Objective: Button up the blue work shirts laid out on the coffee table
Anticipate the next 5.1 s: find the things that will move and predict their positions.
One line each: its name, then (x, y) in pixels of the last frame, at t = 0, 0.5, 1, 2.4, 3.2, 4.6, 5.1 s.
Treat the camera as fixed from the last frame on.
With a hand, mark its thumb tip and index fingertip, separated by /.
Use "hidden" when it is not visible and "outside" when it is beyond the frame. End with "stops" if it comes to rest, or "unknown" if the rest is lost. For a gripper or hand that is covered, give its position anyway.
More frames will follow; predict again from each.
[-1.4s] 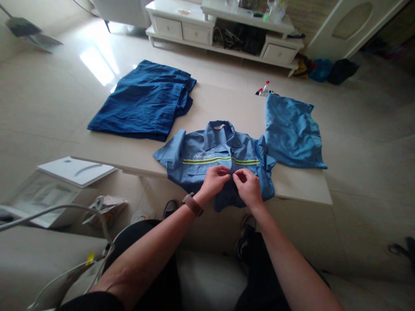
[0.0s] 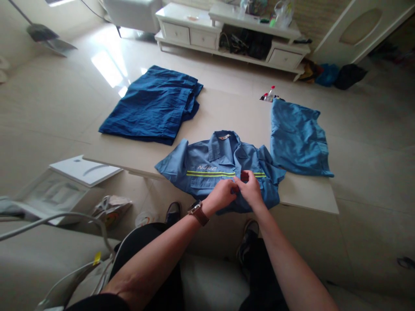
left hand: (232, 195)/(239, 197) (229, 173)/(230, 169) (231, 174)/(232, 173) (232, 173)/(238, 173) (239, 173)/(238, 171) (231, 173)/(233, 167) (192, 160)/(192, 154)
right hand: (235, 176)/(240, 174) (239, 172)/(237, 171) (239, 172)/(237, 175) (243, 173)/(239, 173) (240, 174)/(240, 174) (242, 171)/(243, 175) (266, 175)/(272, 166)

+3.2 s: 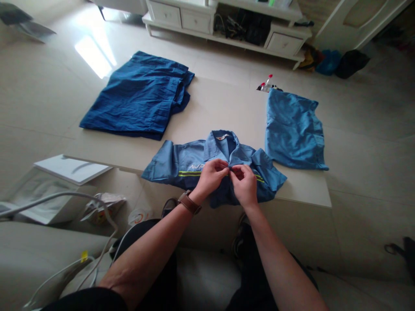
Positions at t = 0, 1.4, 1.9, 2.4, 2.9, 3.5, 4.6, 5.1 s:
light blue work shirt with thin yellow stripes: (219, 169) (221, 172) (216, 176) (214, 181) (216, 194) (221, 142) (215, 152) (215, 152)
left hand: (230, 169)/(229, 167) (222, 169)/(224, 163) (183, 156)/(183, 149) (174, 160)/(172, 161) (141, 182)/(145, 183) (161, 0)/(145, 6) (216, 183)/(219, 174) unknown
right hand: (231, 171)/(231, 170) (234, 167)/(235, 171) (260, 170)/(266, 160) (262, 175)/(259, 169) (310, 209)/(300, 204) (324, 68)/(329, 71) (257, 139)/(258, 136) (235, 178)/(233, 178)

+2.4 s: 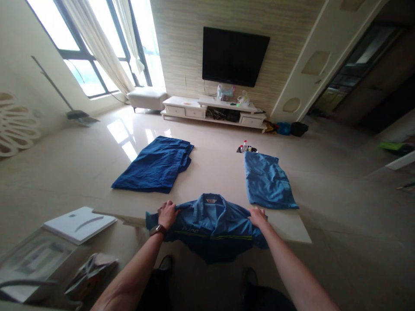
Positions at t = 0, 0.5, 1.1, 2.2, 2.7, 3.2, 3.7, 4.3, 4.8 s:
light blue work shirt with thin yellow stripes: (211, 227) (212, 237) (213, 191) (210, 200) (211, 200) (211, 199) (212, 199) (211, 202) (210, 214)
left hand: (178, 209)/(176, 210) (162, 225)/(161, 228) (184, 138)/(176, 138) (212, 226)/(214, 218) unknown
right hand: (249, 217)/(246, 211) (276, 236)/(272, 235) (261, 150)/(265, 150) (239, 187)/(239, 185) (226, 220)/(225, 220) (220, 222)/(219, 223) (218, 223)/(217, 224) (260, 255)/(261, 253) (254, 245)/(255, 242)

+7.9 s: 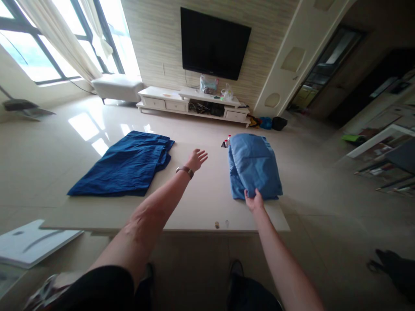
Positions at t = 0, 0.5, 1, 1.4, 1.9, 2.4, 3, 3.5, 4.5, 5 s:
light blue work shirt with thin yellow stripes: (254, 166) (251, 181) stops
dark blue work shirt with wide yellow stripes: (126, 164) (127, 164) (123, 162) (120, 165) (104, 135) (160, 198) outside outside outside (187, 199)
left hand: (201, 149)/(202, 150) (144, 194)/(145, 188) (122, 156)/(123, 154) (145, 194)/(143, 189) outside unknown
right hand: (255, 189)/(254, 188) (242, 220)/(242, 221) (240, 227)/(240, 228) (232, 233)/(234, 235) (233, 233)/(237, 234) (170, 220)/(202, 170) (314, 186)/(301, 191) outside (334, 299)/(313, 280) (304, 108)/(307, 118)

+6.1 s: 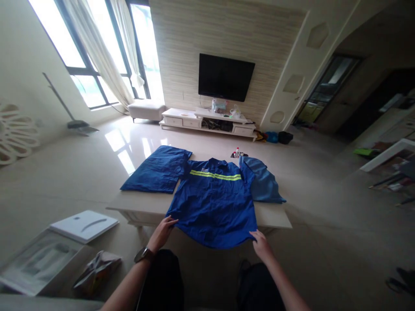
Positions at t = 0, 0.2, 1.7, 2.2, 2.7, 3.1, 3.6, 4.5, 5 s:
dark blue work shirt with wide yellow stripes: (214, 200) (215, 199) (213, 191) (215, 190) stops
left hand: (174, 224)/(180, 221) (174, 225)/(178, 222) (210, 202)/(208, 209) (220, 215)/(221, 221) (216, 210)/(214, 209) (216, 209)/(211, 207) (217, 209)/(212, 206) (209, 216)/(209, 213) (214, 220)/(211, 223)
right hand: (255, 242)/(247, 232) (256, 239)/(249, 231) (210, 222)/(213, 222) (221, 210)/(219, 208) (216, 209)/(219, 202) (218, 209)/(218, 205) (218, 207)/(220, 203) (223, 208)/(223, 205) (228, 205)/(228, 201)

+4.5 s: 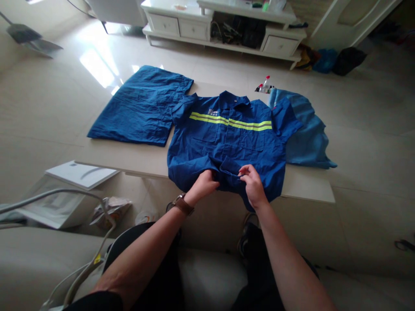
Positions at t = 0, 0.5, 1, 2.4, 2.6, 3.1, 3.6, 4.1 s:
left hand: (216, 184)/(217, 181) (225, 196)/(219, 197) (223, 176)/(223, 173) (231, 177)/(228, 175) (227, 175)/(228, 175) (225, 176)/(228, 178) (224, 179)/(226, 180) (221, 181)/(223, 182)
right hand: (240, 178)/(241, 172) (251, 176)/(252, 168) (247, 174)/(248, 173) (234, 174)/(231, 175) (234, 173)/(232, 175) (233, 173)/(231, 174) (229, 175)/(229, 176) (238, 176)/(238, 179)

